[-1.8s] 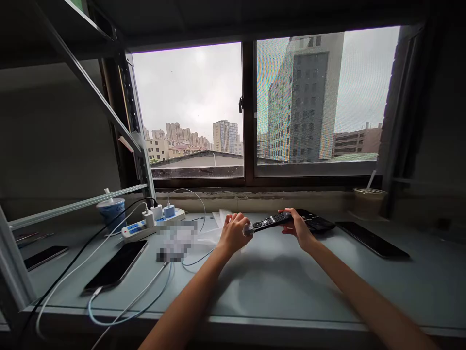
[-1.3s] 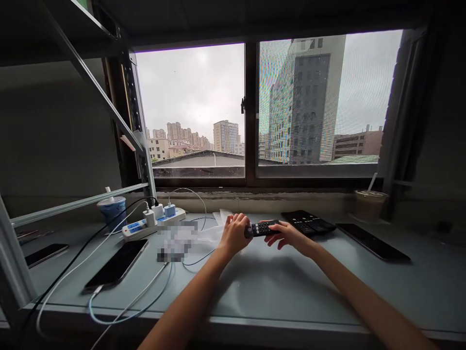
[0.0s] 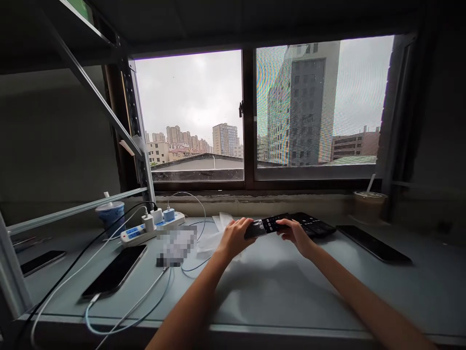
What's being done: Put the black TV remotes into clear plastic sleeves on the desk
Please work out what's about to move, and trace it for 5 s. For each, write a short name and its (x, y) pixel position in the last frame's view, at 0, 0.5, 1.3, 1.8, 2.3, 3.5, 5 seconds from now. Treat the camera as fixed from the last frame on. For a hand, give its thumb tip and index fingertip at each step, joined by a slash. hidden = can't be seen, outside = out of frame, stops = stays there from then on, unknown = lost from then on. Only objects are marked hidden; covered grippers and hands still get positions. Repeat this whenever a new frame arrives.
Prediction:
black TV remote: (264, 227) (262, 222) (253, 227) (254, 228) (251, 230) (240, 232) (246, 232)
clear plastic sleeve: (224, 239) (224, 238) (225, 235) (228, 235) (229, 233) (234, 233) (235, 238)
right hand: (277, 222)/(279, 224) (283, 209)/(272, 223) (274, 219)/(270, 224) (277, 217)/(264, 216) (275, 222)/(264, 218) (268, 224)/(262, 225) (269, 223)/(270, 224)

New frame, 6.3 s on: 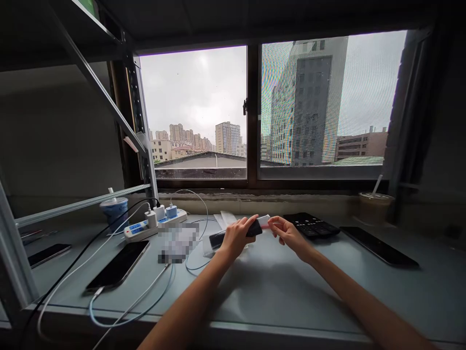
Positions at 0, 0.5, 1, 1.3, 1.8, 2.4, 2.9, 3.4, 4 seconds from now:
black TV remote: (236, 234) (228, 240) (234, 240) (232, 241) (238, 236) (237, 235) (242, 224) (255, 218) (257, 210)
clear plastic sleeve: (237, 234) (236, 238) (242, 238) (242, 239) (246, 233) (246, 233) (251, 223) (263, 217) (264, 210)
left hand: (253, 238)/(257, 217) (253, 238)/(258, 221) (259, 243)/(258, 210) (259, 243)/(265, 213) (250, 237)/(259, 223) (254, 239)/(261, 224) (249, 228)/(251, 216) (244, 225)/(247, 212) (249, 208)/(251, 219)
right hand: (269, 223)/(268, 225) (263, 233)/(260, 227) (261, 233)/(260, 229) (261, 236)/(257, 238) (263, 229)/(267, 235) (263, 229)/(262, 234) (271, 220)/(270, 228) (287, 208)/(283, 218) (287, 207)/(283, 215)

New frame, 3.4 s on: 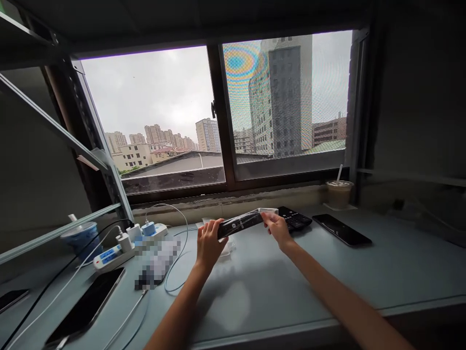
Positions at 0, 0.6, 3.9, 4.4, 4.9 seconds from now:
black TV remote: (233, 226) (232, 216) (237, 232) (246, 224) (246, 222)
clear plastic sleeve: (240, 224) (239, 215) (240, 234) (250, 232) (250, 228)
left hand: (223, 234)/(224, 221) (223, 220)/(228, 228) unknown
right hand: (260, 212)/(259, 222) (261, 212)/(259, 218) (250, 246)/(243, 243) (251, 235)/(247, 232) (276, 228)/(274, 226)

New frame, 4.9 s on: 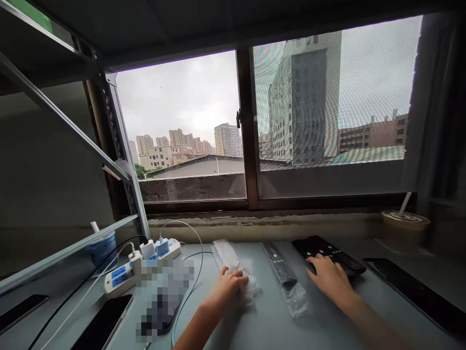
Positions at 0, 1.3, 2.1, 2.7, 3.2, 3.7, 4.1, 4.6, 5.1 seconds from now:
black TV remote: (312, 258) (306, 258) (293, 255) (291, 256) (293, 253) (275, 255) (277, 256) (277, 258) (275, 259)
right hand: (311, 267)/(307, 262) (305, 268)/(303, 259) (302, 264)/(294, 251) (301, 265)/(292, 251) (300, 260)/(294, 245) (304, 265)/(280, 261) (302, 264)/(283, 266) (300, 265)/(282, 268) (298, 269)/(281, 268)

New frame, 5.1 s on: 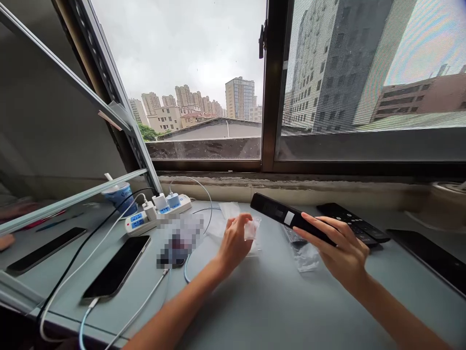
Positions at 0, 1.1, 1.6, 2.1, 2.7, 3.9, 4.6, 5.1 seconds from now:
black TV remote: (293, 220) (298, 231) (294, 236) (279, 248) (269, 253) (273, 234) (269, 231) (261, 234)
clear plastic sleeve: (236, 232) (231, 235) (223, 247) (228, 238) (235, 228) (233, 239) stops
left hand: (249, 229)/(253, 223) (256, 239)/(262, 231) (259, 244)/(263, 236) (259, 243)/(261, 237) (265, 245)/(268, 242) (265, 244)/(261, 229) (268, 248)/(261, 220) (269, 250)/(263, 223)
right hand: (315, 232)/(297, 229) (318, 219)/(317, 218) (302, 226)/(313, 227) (292, 251)/(291, 250) (278, 274)/(271, 234) (306, 224)/(289, 244) (303, 226)/(288, 240) (295, 229)/(278, 230)

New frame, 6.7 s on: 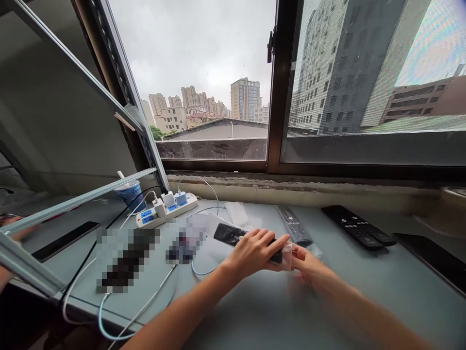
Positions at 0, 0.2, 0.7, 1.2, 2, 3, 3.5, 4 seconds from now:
black TV remote: (248, 244) (249, 244) (272, 228) (260, 233) (252, 240) (262, 240) (283, 226) (278, 225)
clear plastic sleeve: (248, 244) (250, 245) (273, 228) (267, 235) (263, 243) (271, 246) (288, 234) (282, 232)
left hand: (290, 270)/(287, 238) (290, 271)/(288, 232) (264, 232)/(268, 216) (278, 256)/(271, 223) (273, 257)/(276, 235) (270, 247)/(278, 231) (260, 224)/(261, 210) (264, 255)/(261, 239)

